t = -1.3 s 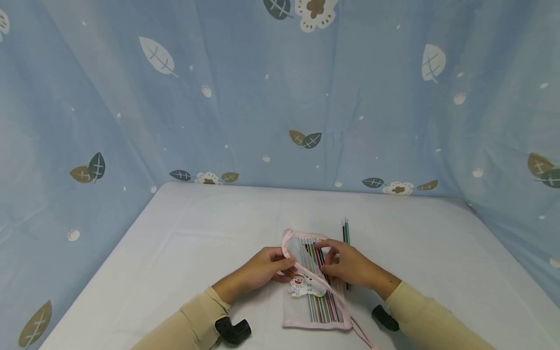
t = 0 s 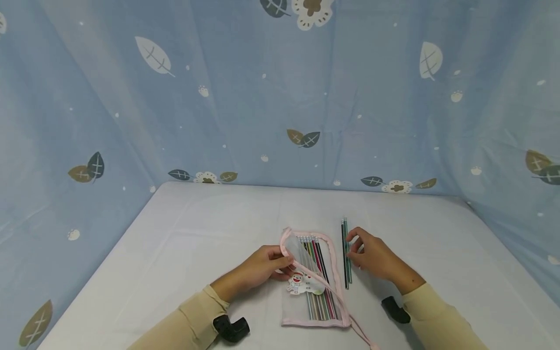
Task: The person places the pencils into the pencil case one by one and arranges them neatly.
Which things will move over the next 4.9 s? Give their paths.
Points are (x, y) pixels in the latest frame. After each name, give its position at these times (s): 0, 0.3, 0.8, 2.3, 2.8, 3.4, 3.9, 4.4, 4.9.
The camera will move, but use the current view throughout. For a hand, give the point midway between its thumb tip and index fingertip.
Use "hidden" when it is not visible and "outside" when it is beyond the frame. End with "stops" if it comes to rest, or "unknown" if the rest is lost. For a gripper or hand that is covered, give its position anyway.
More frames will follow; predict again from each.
teal pencil: (348, 250) (347, 251) (349, 251) (351, 249) (352, 239) (347, 231) (345, 229) (346, 232) (340, 240)
right hand: (347, 250) (347, 253) (346, 255) (352, 251) (353, 241) (348, 235) (344, 240) (341, 239) (337, 241)

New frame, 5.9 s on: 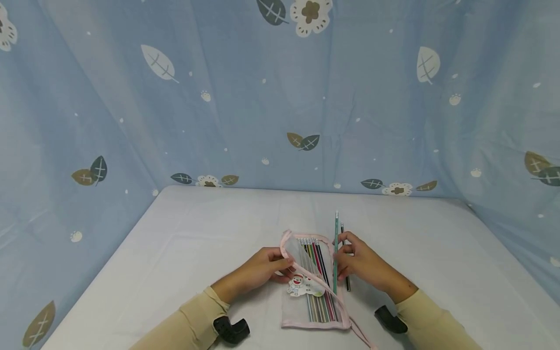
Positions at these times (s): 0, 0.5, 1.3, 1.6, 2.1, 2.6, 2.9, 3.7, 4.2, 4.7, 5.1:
teal pencil: (336, 255) (334, 260) (334, 268) (332, 271) (331, 276) stops
right hand: (333, 251) (332, 254) (329, 254) (328, 257) (324, 263) (322, 270) (321, 273) (324, 270) (331, 260) (340, 256) (343, 258)

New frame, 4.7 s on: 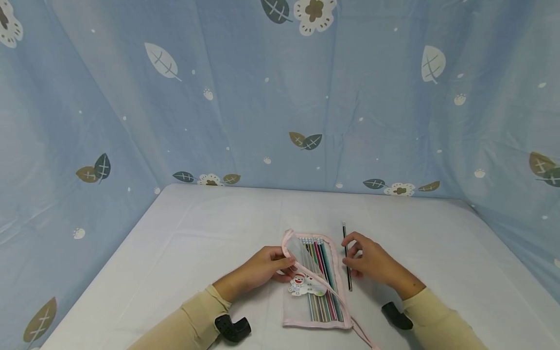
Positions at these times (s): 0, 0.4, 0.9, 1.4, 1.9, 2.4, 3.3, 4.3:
black pencil: (347, 256) (349, 256) (350, 257) (347, 256) (338, 252) (337, 248) (334, 255) (329, 274)
right hand: (341, 255) (345, 258) (344, 260) (347, 259) (338, 254) (338, 257) (330, 261) (324, 274)

